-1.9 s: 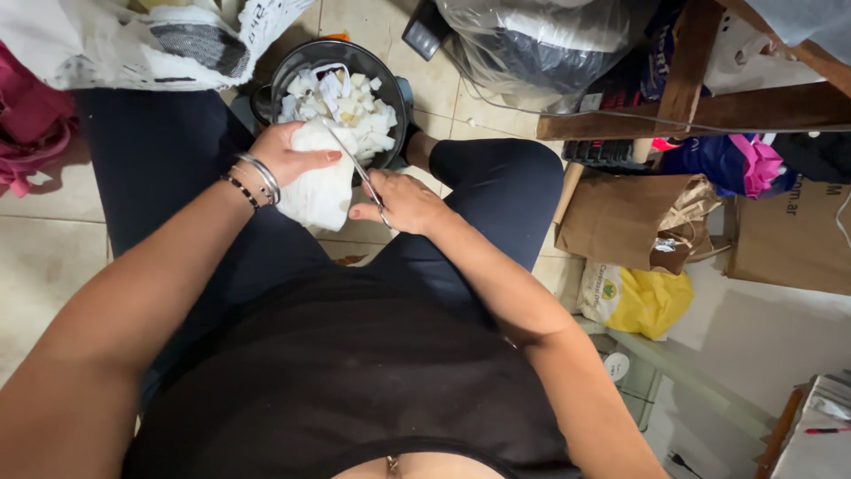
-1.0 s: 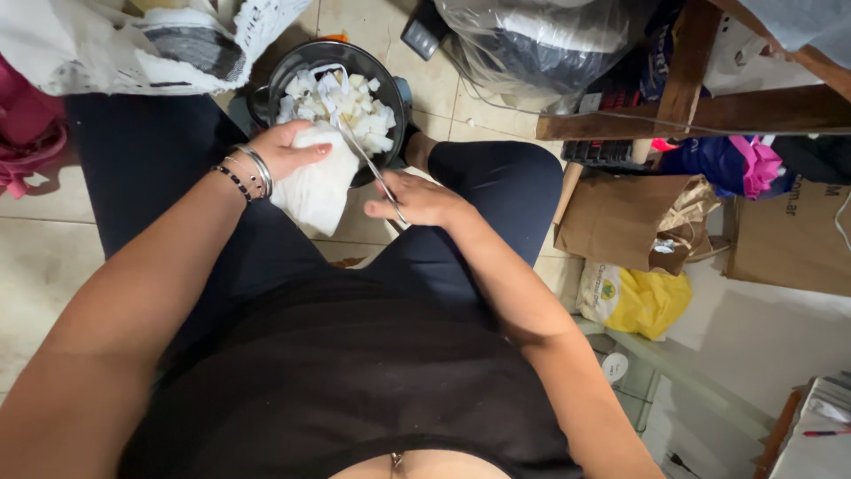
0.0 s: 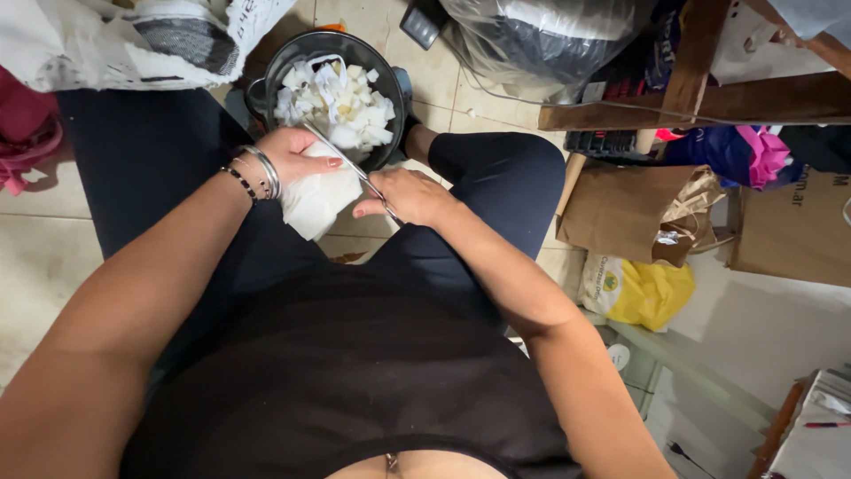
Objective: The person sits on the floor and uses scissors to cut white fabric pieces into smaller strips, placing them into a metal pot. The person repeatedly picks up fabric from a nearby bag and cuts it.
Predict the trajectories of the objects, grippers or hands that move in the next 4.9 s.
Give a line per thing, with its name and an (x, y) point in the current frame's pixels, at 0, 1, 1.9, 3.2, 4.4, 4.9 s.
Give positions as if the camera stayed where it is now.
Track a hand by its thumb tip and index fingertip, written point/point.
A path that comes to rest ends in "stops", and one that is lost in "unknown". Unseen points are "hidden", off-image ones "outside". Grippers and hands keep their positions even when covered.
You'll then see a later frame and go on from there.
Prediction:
metal scissors: (359, 173) (387, 113) (459, 96) (401, 130) (353, 172) (354, 177)
white padded fabric piece: (319, 192) (313, 90) (320, 82) (343, 167) (306, 158) (314, 166)
left hand: (340, 168)/(331, 161) (361, 168)/(356, 134) (329, 149)/(322, 119) (348, 145)/(333, 128) (313, 136)/(295, 133) (325, 147)/(316, 137)
right hand: (353, 210)/(379, 197) (359, 161)/(356, 144) (419, 107)/(413, 116) (371, 165)/(388, 155) (343, 198)/(359, 205) (343, 213)/(364, 202)

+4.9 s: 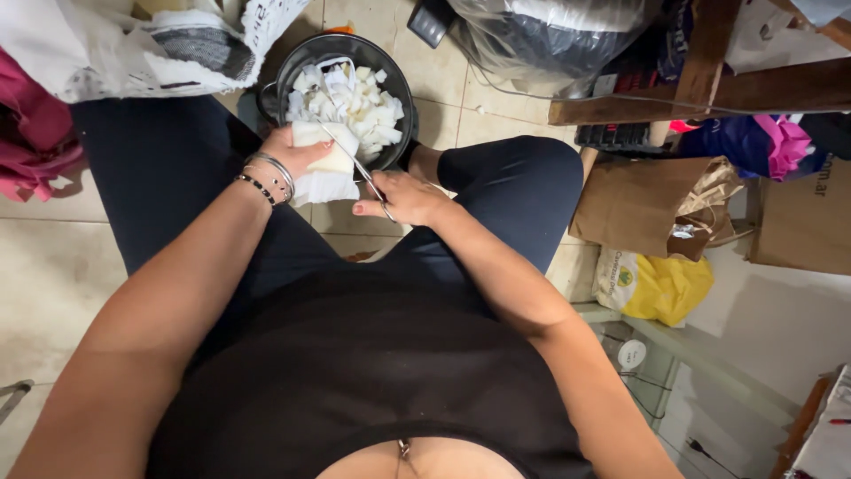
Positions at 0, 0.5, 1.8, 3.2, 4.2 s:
left hand: (334, 143)/(325, 134) (347, 160)/(339, 150) (332, 157)/(327, 138) (341, 162)/(331, 147) (332, 148)/(315, 135)
right hand: (353, 207)/(374, 197) (355, 204)/(372, 202) (355, 203)/(379, 193) (369, 203)/(394, 186) (358, 199)/(377, 199)

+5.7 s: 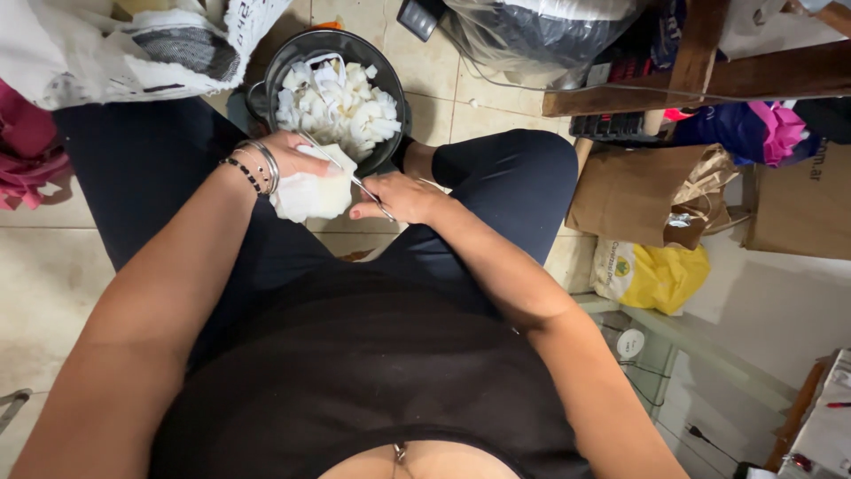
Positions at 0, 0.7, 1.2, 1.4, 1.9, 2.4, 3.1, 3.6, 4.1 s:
metal scissors: (354, 180) (366, 162) (357, 172) (358, 171) (361, 160) (366, 165) (355, 168) (367, 151) (359, 169)
white padded fabric piece: (316, 185) (307, 164) (316, 168) (318, 167) (314, 162) (320, 149) (314, 156) (308, 146) (321, 148)
left hand: (340, 182)/(324, 162) (316, 154)/(302, 135) (327, 154)/(318, 140) (330, 153)/(316, 144) (324, 146)/(308, 134) (330, 150)/(315, 128) (324, 147)/(310, 133) (320, 140)/(303, 122) (333, 142)/(326, 125)
right hand: (352, 213)/(372, 203) (358, 197)/(378, 194) (350, 206)/(373, 196) (350, 203)/(373, 195) (351, 189)/(370, 194) (353, 205)/(376, 191) (344, 197)/(365, 200) (359, 185)/(374, 191) (347, 202)/(369, 192)

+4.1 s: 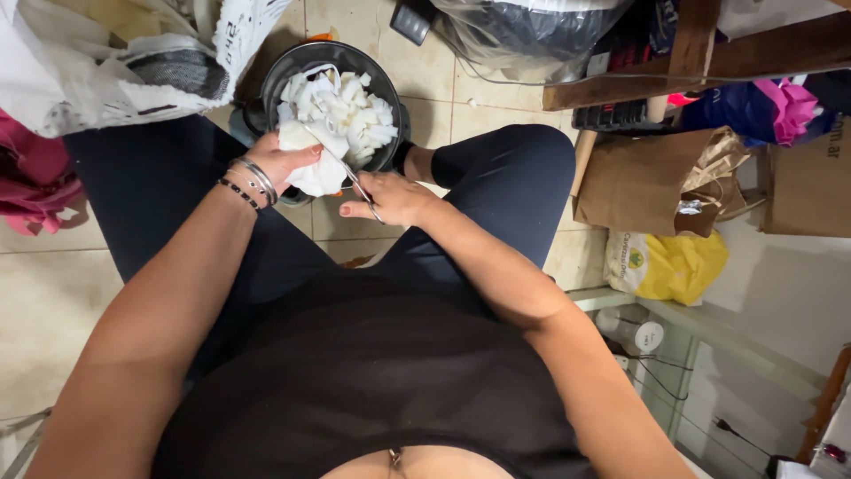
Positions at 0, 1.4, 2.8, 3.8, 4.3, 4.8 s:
white padded fabric piece: (315, 158) (319, 182) (312, 182) (319, 175) (315, 180) (307, 174)
left hand: (326, 152)/(319, 136) (329, 179)/(324, 168) (319, 175)/(303, 142) (325, 166)/(316, 154) (324, 172)/(315, 162) (311, 164)/(301, 147)

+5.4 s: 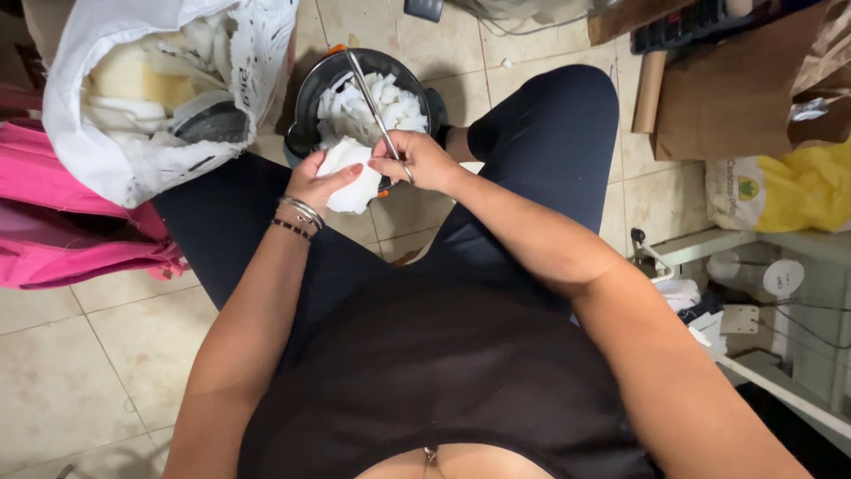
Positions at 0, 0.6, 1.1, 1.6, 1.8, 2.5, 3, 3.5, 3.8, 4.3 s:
metal scissors: (382, 126) (375, 181) (372, 174) (372, 174) (382, 169) (380, 158) (368, 173) (368, 172) (367, 170) (377, 180)
white padded fabric piece: (350, 176) (345, 187) (341, 182) (349, 191) (344, 186) (326, 157) (333, 163) (340, 168) (343, 171) (353, 180)
left hand: (366, 166)/(349, 151) (354, 177)/(349, 164) (349, 157)/(347, 155) (361, 174)/(354, 168) (352, 172)/(343, 160) (340, 145)/(325, 141) (347, 151)/(336, 147) (359, 156)/(347, 154) (357, 162)/(342, 158) (363, 165)/(347, 158)
right hand: (370, 167)/(373, 158) (377, 229)/(403, 200) (378, 215)/(403, 197) (373, 210)/(401, 198) (372, 199)/(399, 193) (366, 198)/(386, 185) (366, 208)/(387, 195) (366, 204)/(392, 196) (367, 203)/(392, 203) (366, 205)/(391, 208)

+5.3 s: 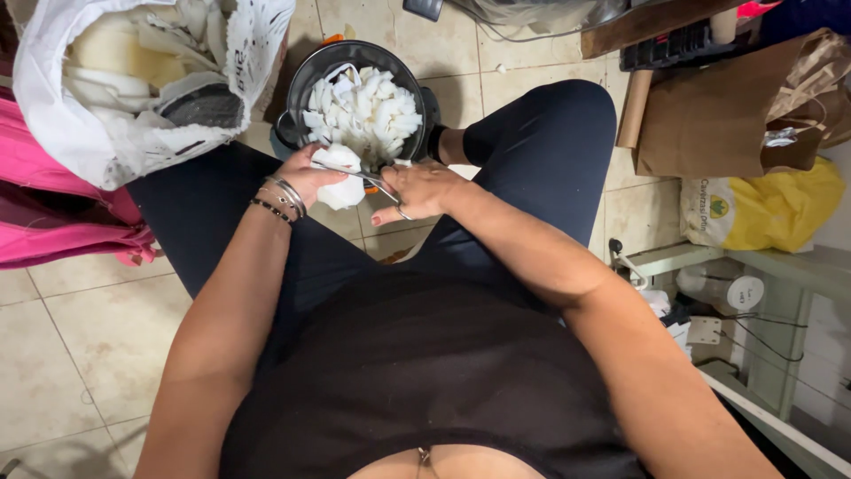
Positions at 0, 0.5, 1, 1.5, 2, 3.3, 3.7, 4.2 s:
white padded fabric piece: (339, 177) (331, 164) (342, 168) (331, 162) (331, 161) (336, 170) (332, 156) (342, 170)
left hand: (349, 178)/(335, 152) (347, 154)/(333, 142) (354, 157)/(342, 147) (343, 155)/(325, 136) (347, 156)/(331, 142) (341, 167)/(316, 136) (344, 147)/(320, 131) (353, 158)/(342, 148)
right hand: (370, 225)/(396, 196) (365, 205)/(391, 194) (362, 201)/(387, 192) (369, 208)/(397, 192) (363, 206)/(395, 192) (377, 225)/(405, 198) (365, 203)/(392, 191) (363, 208)/(390, 202)

